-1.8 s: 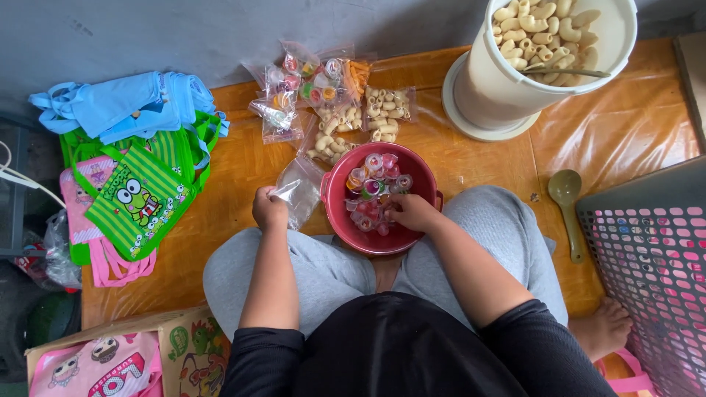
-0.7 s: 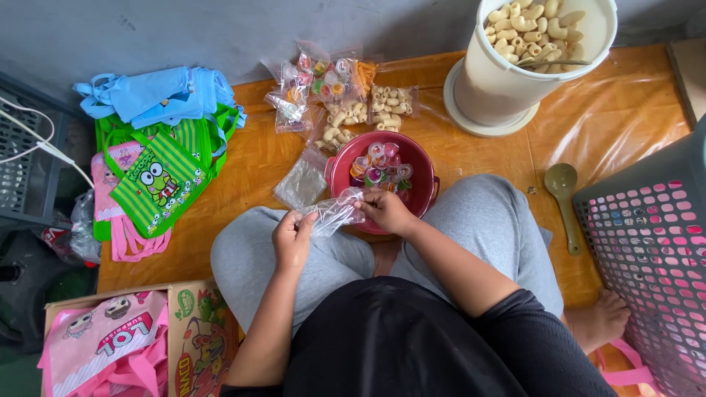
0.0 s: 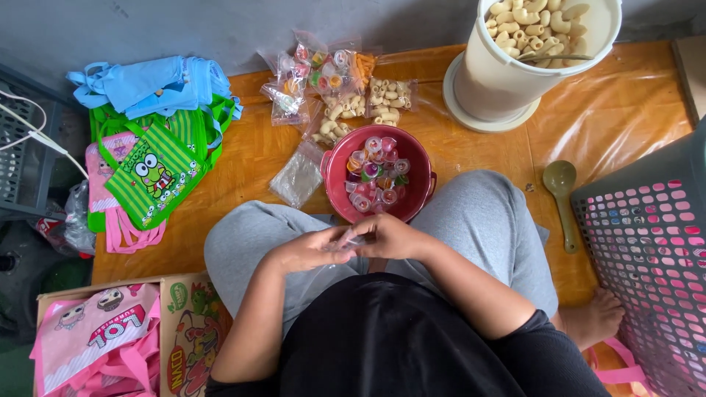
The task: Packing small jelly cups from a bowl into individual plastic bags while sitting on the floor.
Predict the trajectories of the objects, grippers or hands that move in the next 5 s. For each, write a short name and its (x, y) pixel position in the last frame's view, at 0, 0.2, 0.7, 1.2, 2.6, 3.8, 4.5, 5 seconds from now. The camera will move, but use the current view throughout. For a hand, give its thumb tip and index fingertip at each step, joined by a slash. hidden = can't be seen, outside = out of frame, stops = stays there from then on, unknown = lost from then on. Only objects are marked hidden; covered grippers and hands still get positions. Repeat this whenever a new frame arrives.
small clear zip bag: (349, 239) (353, 246) (322, 192) (332, 196) (344, 199) (341, 198) (339, 202) (335, 208)
left hand: (351, 258)/(358, 229) (359, 266)/(362, 240) (333, 194)/(316, 164) (345, 199)/(324, 175) (352, 209)/(333, 179) (351, 207)/(331, 175) (345, 209)/(325, 177) (342, 228)/(323, 185)
right hand: (348, 256)/(339, 248) (350, 270)/(336, 266) (387, 174)/(384, 165) (365, 216)/(363, 208) (368, 186)/(365, 177) (339, 174)/(342, 156) (347, 170)/(351, 151) (334, 216)/(332, 214)

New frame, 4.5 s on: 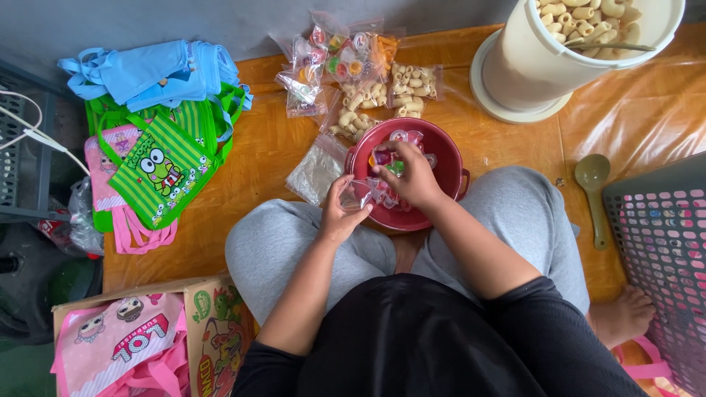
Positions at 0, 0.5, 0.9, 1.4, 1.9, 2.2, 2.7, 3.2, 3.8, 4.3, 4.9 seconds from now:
small clear zip bag: (356, 197) (351, 202) (363, 205) (369, 205) (367, 207) (366, 208) (369, 215) (362, 209) (320, 83) (256, 61) (256, 61)
left hand: (371, 211)/(349, 176) (365, 229)/(345, 185) (386, 237)/(379, 210) (376, 219)/(375, 216) (357, 202)/(358, 197) (353, 201)/(353, 197) (369, 210)/(367, 205) (348, 199)/(350, 200) (327, 193)/(324, 188) (310, 185)/(297, 176) (298, 182)/(297, 178)
right hand: (375, 170)/(378, 150) (363, 221)/(359, 218) (379, 212)/(385, 221) (386, 221)/(388, 209) (389, 201)/(389, 196) (391, 205)/(390, 198) (373, 215)/(374, 212) (386, 217)/(393, 213) (413, 129)/(411, 99) (419, 178)/(414, 175) (414, 185)/(411, 182)

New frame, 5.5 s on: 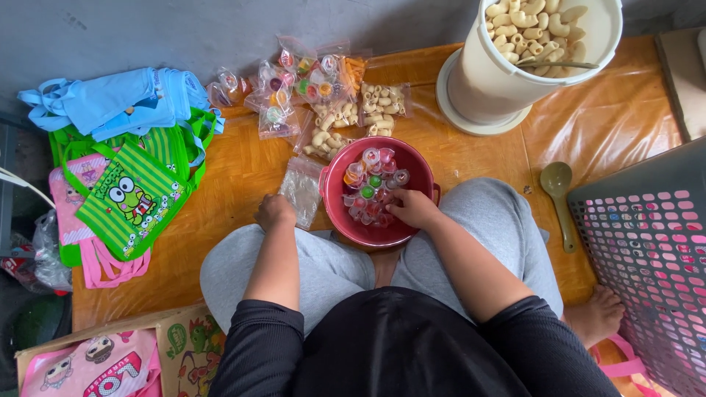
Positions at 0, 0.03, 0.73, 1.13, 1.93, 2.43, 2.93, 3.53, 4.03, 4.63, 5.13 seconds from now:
small clear zip bag: (300, 191) (300, 191) (300, 191) (300, 191) (293, 184) (307, 207) (345, 230) (349, 234) (341, 243) (362, 224) (331, 225)
left hand: (278, 205)/(281, 204) (278, 205)/(281, 204) (292, 203)/(283, 193) (294, 205)/(275, 199) (269, 178)/(271, 178) (278, 217)/(269, 213) (330, 231)/(321, 235) (333, 244)/(326, 225) (321, 250)/(308, 239) (309, 244)/(295, 219) (348, 240)/(330, 206)
right hand: (387, 208)/(385, 204) (387, 207)/(385, 204) (388, 205)/(386, 202) (388, 206)/(387, 203) (390, 208)/(387, 204) (363, 226)/(364, 186) (361, 231)/(356, 214) (376, 228)/(376, 219) (374, 232)/(372, 216) (375, 238)/(369, 234) (374, 202)/(365, 186)

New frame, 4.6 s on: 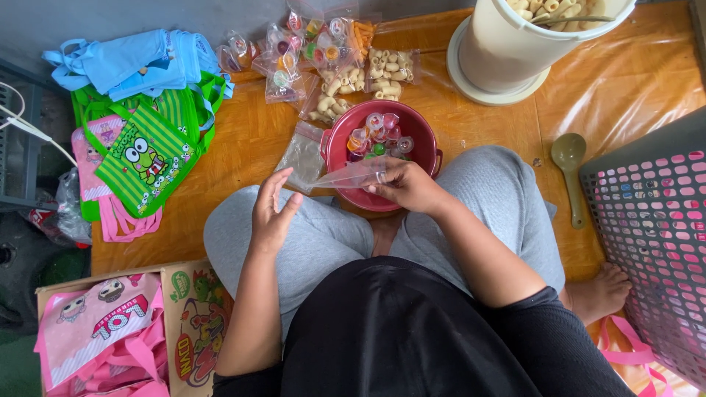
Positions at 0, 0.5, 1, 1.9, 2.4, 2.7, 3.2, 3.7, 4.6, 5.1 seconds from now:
small clear zip bag: (353, 174) (326, 180) (334, 178) (335, 178) (336, 180) (334, 179) (336, 182) (326, 186) (338, 209) (349, 194)
green mini jelly cup: (404, 161) (404, 161) (404, 161) (404, 161) hidden hidden hidden (326, 190) (341, 216) (359, 206)
left hand: (302, 194)/(290, 171) (342, 195)/(327, 162) (355, 194)/(327, 157) (350, 188)/(332, 160) (346, 186)/(331, 163) (344, 184)/(331, 162) (343, 188)/(332, 163) (321, 173)/(317, 155) (339, 211)/(339, 181) (360, 200)/(359, 198)
right hand: (366, 189)/(360, 185) (370, 159)/(362, 143) (364, 186)/(362, 179) (364, 178)/(364, 173) (399, 162)/(396, 160) (395, 186)/(393, 190) (354, 125)/(347, 124) (343, 162)/(345, 163) (343, 210)/(338, 204) (351, 200)/(351, 192)

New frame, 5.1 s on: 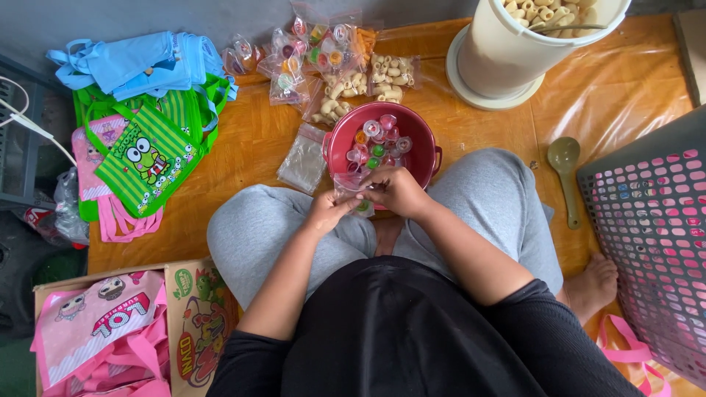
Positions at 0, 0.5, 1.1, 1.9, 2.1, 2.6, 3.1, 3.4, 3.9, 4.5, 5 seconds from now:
small clear zip bag: (353, 194) (360, 195) (356, 196) (350, 196) (341, 193) (335, 185) (254, 63) stops
small clear zip bag: hidden hidden hidden hidden hidden hidden (306, 159) (306, 159) (306, 159) (297, 150) (343, 184)
green mini jelly cup: (363, 206) (359, 209) (354, 207) (343, 202) (340, 201) (334, 199) hidden hidden hidden hidden hidden
left hand: (365, 199)/(363, 197) (357, 191)/(356, 184) (345, 180)/(344, 179) (341, 180)/(340, 180) (324, 174)/(323, 174) (315, 162)/(316, 165) (297, 168)/(272, 159) (295, 176)/(287, 169) (287, 172)/(276, 162) (269, 148)/(270, 141) (311, 185)/(307, 176)
right hand: (358, 197)/(358, 189) (377, 187)/(376, 178) (373, 191)/(372, 184) (356, 191)/(356, 188) (358, 191)/(362, 189) (380, 180)/(381, 184) (386, 167)/(386, 168) (384, 168)/(384, 169) (378, 171)/(380, 171) (381, 176)/(382, 173) (362, 191)/(361, 155)

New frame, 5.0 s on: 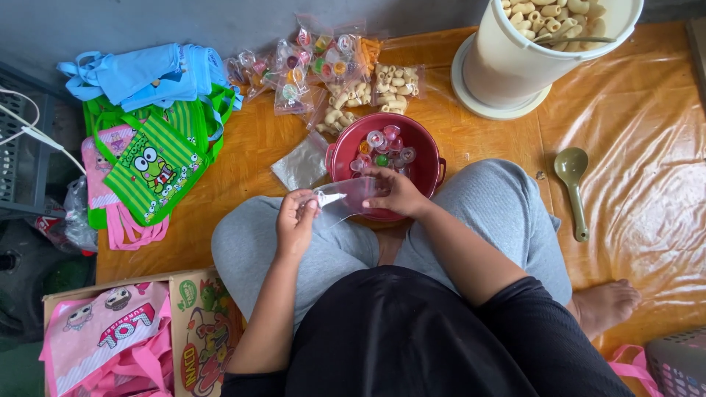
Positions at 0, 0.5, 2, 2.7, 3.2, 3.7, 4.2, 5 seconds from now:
small clear zip bag: (344, 200) (345, 203) (338, 194) (345, 193) (327, 187) (328, 191) stops
left hand: (312, 202)/(308, 192) (319, 196)/(314, 208) (357, 201)/(334, 171) (358, 202)/(346, 178) (344, 191)/(327, 166) (340, 198)/(328, 171) stops
right hand: (363, 208)/(362, 171) (363, 194)/(369, 205) (370, 211)/(371, 199) (378, 167)/(372, 161) (365, 197)/(368, 194) (362, 163)/(362, 160) (351, 185)/(352, 178) (382, 194)/(379, 192)

